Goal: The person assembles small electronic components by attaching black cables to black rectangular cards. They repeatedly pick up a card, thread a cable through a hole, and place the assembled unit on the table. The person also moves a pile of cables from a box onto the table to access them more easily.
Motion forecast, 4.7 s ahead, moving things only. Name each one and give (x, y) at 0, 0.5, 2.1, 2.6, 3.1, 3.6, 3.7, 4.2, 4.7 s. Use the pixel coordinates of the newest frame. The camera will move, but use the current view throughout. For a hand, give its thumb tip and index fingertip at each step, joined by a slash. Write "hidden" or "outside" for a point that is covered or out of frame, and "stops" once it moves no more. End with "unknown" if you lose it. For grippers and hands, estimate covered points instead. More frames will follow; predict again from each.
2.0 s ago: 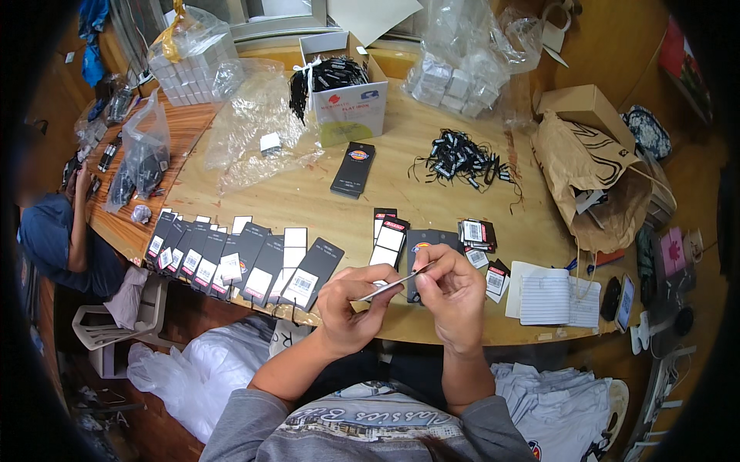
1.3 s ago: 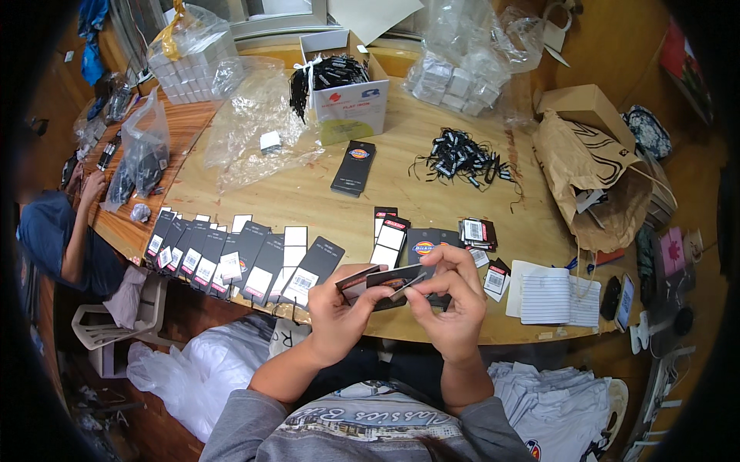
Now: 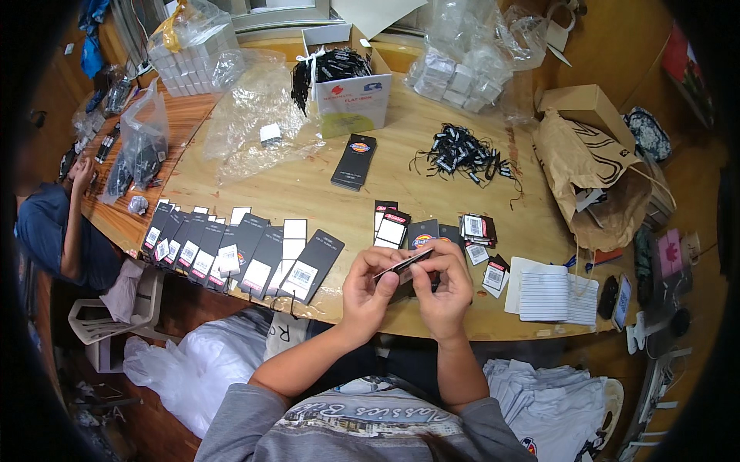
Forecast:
bunch of black hang tags: (402, 268) (412, 281) (366, 277) (383, 306) (369, 289) (375, 304) (375, 304) (375, 309) (380, 316)
black cord with plastic seal: hidden hidden (428, 301) (402, 291) (439, 292) (421, 295) (421, 295) (420, 304) (415, 330)
left hand: (389, 274)/(395, 259) (386, 278)/(393, 265) (355, 268)/(355, 268) (376, 287)/(372, 286) (347, 268)/(356, 260) (403, 292)/(403, 262) (404, 293)/(403, 264) (411, 310)/(407, 261) (415, 343)/(413, 281)
right hand: (411, 268)/(422, 267) (416, 291)/(431, 288) (418, 302)/(423, 296) (406, 298)/(408, 271) (436, 296)/(440, 280) (435, 291)/(434, 281) (435, 290)/(433, 279) (430, 297)/(431, 289) (425, 326)/(426, 321)

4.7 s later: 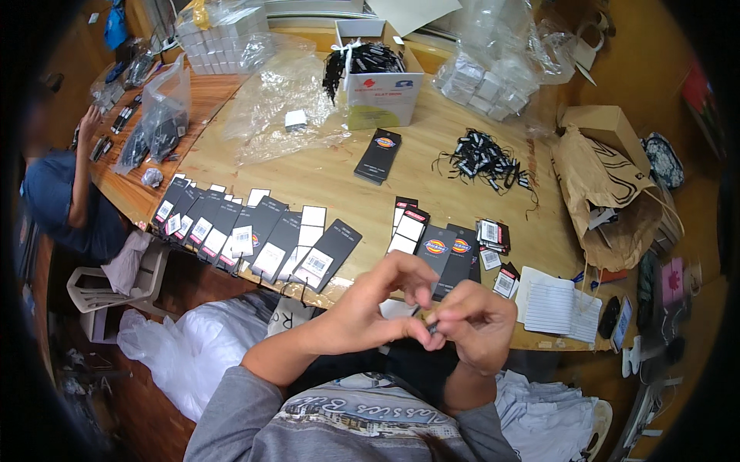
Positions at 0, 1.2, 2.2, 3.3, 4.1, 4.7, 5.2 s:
bunch of black hang tags: (395, 310) (330, 244) stops
black cord with plastic seal: (430, 326) (333, 300) stops
black Dickies hang tag: (434, 252) (425, 261) (396, 276) (426, 291) (422, 312) (424, 320) (417, 321)
long tag with white panels: (407, 233) (400, 244) (392, 230) (422, 249) (422, 266) (425, 276) (418, 276)
small barcode tag: (510, 283) (510, 283) (507, 282) (508, 271) (438, 296) (441, 306) (435, 306)
left hand: (430, 339)/(434, 276) (391, 256)/(410, 201) (399, 248)/(391, 241) (425, 265)/(416, 263) (426, 285)/(413, 279) (426, 294)/(415, 286) (420, 294)/(406, 287)
right hand: (441, 322)/(443, 317) (425, 273)/(454, 228) (502, 292)/(515, 271) (514, 261)/(517, 255) (530, 222)/(526, 210) (541, 223)/(541, 217) (523, 196)/(525, 198)

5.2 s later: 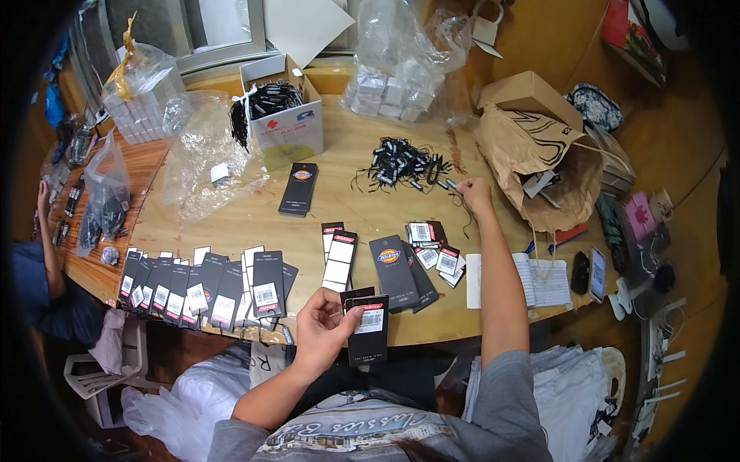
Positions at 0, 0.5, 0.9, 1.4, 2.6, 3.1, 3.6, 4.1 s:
black Dickies hang tag: (368, 335) (368, 338) (365, 342) (357, 322) (332, 305) (352, 299) (348, 302) (361, 298)
long tag with white panels: (357, 293) (360, 298) (356, 299) (330, 280) (329, 302) (350, 297) (345, 300) (359, 297)
small barcode tag: (369, 319) (371, 322) (370, 324) (351, 299) (343, 300) (356, 298) (357, 300) (364, 297)
black cord with plastic seal: (452, 185) (475, 201) (462, 175) (468, 173) (356, 288) (366, 277) (361, 286) (338, 319)
left hand: (360, 310)/(346, 307) (361, 313)/(349, 311) (356, 310)/(346, 306) (330, 287)/(337, 281) (348, 307)/(332, 288) (346, 312)/(347, 283) (337, 311)/(338, 293) (333, 316)/(343, 291)
right hand: (456, 186)/(459, 187) (488, 199)/(490, 199) (468, 177)/(467, 176) (472, 169)/(473, 169) (366, 299)/(375, 298) (373, 293)/(380, 290) (364, 307)/(373, 301) (363, 306)/(376, 301)

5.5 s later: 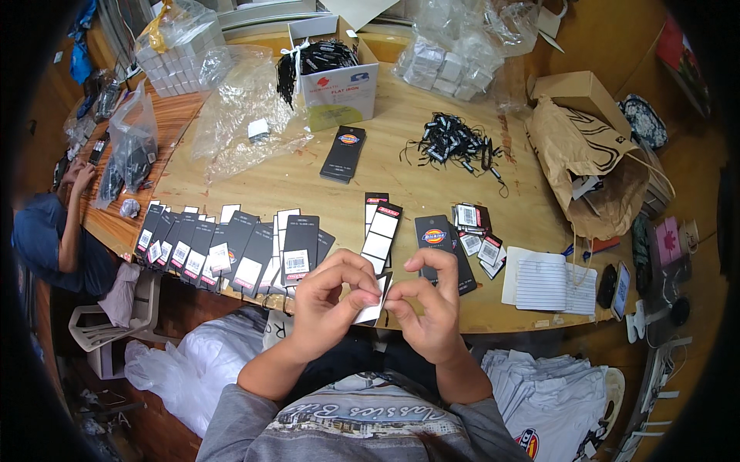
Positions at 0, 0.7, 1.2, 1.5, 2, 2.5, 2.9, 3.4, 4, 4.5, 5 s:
black Dickies hang tag: (376, 300) (357, 296) (362, 317) (358, 322) (359, 324) (327, 367) (326, 367) (325, 366) (248, 259) (233, 245) (262, 264)
long tag with white panels: (370, 305) (348, 290) (364, 309) (357, 308) (371, 314) (354, 361) (348, 357) (340, 351) hidden hidden hidden
black cord with plastic seal: (383, 298) (424, 298) (414, 297) (409, 299) (409, 313) (410, 352) (395, 391) (426, 362) (272, 327) hidden hidden
left hand: (373, 294)/(372, 287) (325, 279)/(336, 279) (383, 295)/(394, 288) (390, 301)/(389, 276) (401, 318)/(397, 254) (382, 348)/(417, 292) (355, 403)/(429, 369) (312, 383)/(378, 329) (237, 277)/(244, 264) (292, 273)/(295, 247) (346, 266)/(350, 218)
right hand: (382, 303)/(396, 296) (428, 301)/(423, 293) (424, 297)/(424, 287) (419, 298)/(420, 290) (420, 307)/(417, 301) (416, 347)/(416, 340) (411, 395)/(416, 378) (434, 371)/(445, 351) (304, 391)/(295, 384) (303, 321)/(293, 290) (445, 268)/(435, 210)

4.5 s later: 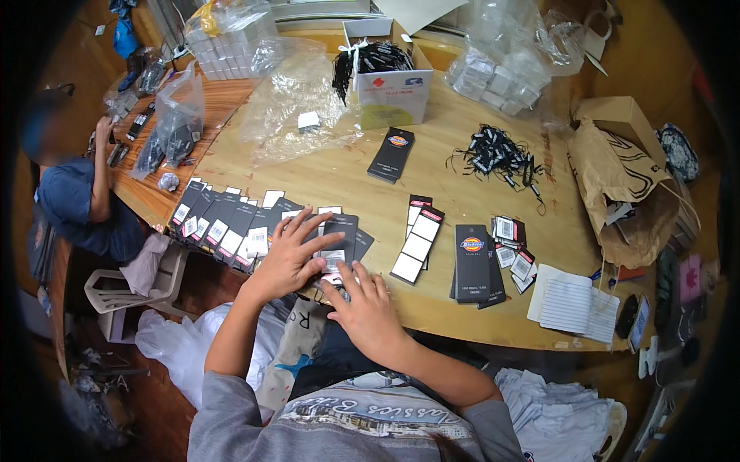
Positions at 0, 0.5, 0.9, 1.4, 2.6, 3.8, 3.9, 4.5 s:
black Dickies hang tag: (284, 225) (305, 252) stops
black Dickies hang tag: (472, 262) (472, 262) (482, 263) (508, 294) (483, 287) (426, 283) (425, 282) (448, 287)
long tag with white panels: (417, 245) (417, 245) (420, 243) (449, 260) (450, 285) (406, 257) (405, 257) (424, 292)
small barcode tag: (523, 267) (523, 267) (523, 267) (523, 267) (499, 295) (439, 284) stops
black cord with plastic seal: (536, 192) (536, 192) (536, 192) (536, 192) (536, 192) hidden hidden (457, 288)
left hand: (330, 264)/(337, 239) (384, 263)/(395, 217) (409, 256)/(430, 199) (442, 273)/(447, 234) (455, 286)/(440, 293) (431, 281)/(423, 265) (431, 282)/(423, 267) (432, 298)/(431, 284)
right hand: (333, 312)/(329, 280) (479, 277)/(476, 219) (478, 283)/(471, 222) (471, 271)/(478, 248) (513, 278)/(516, 273) (578, 322)/(594, 297) (556, 324)/(571, 303) (453, 298)/(464, 295)

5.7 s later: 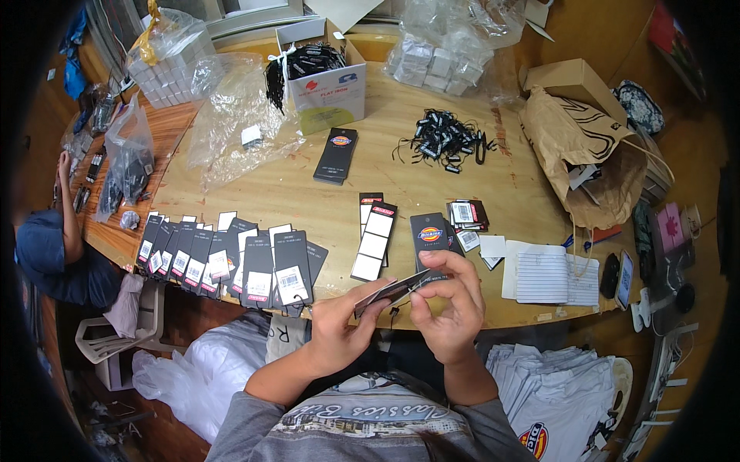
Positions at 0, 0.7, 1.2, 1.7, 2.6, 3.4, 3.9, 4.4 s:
black Dickies hang tag: (395, 290) (407, 292) (399, 300) (400, 301) (370, 316) (385, 316) (374, 322) (368, 313)
long tag with white panels: (387, 290) (404, 291) (394, 297) (397, 299) (363, 310) (364, 310) (365, 316) (364, 309)
small barcode tag: (414, 289) (412, 290) (405, 299) (405, 301) hidden hidden hidden hidden
black cord with plastic seal: (394, 314) (394, 318) hidden hidden (366, 301) (406, 302) (393, 307) (382, 332)
left hand: (381, 301)/(385, 277) (379, 313)/(396, 289) (378, 301)/(385, 284) (374, 304)/(390, 288) (347, 286)/(342, 282) (384, 301)/(391, 280) (389, 306)/(390, 274) (403, 332)/(398, 278)
right hand: (410, 295)/(424, 289) (414, 293)/(425, 288) (400, 301)/(418, 302) (401, 301)/(419, 301) (386, 322)/(392, 311) (423, 302)/(423, 289) (411, 303)/(413, 295) (410, 319)/(408, 311)

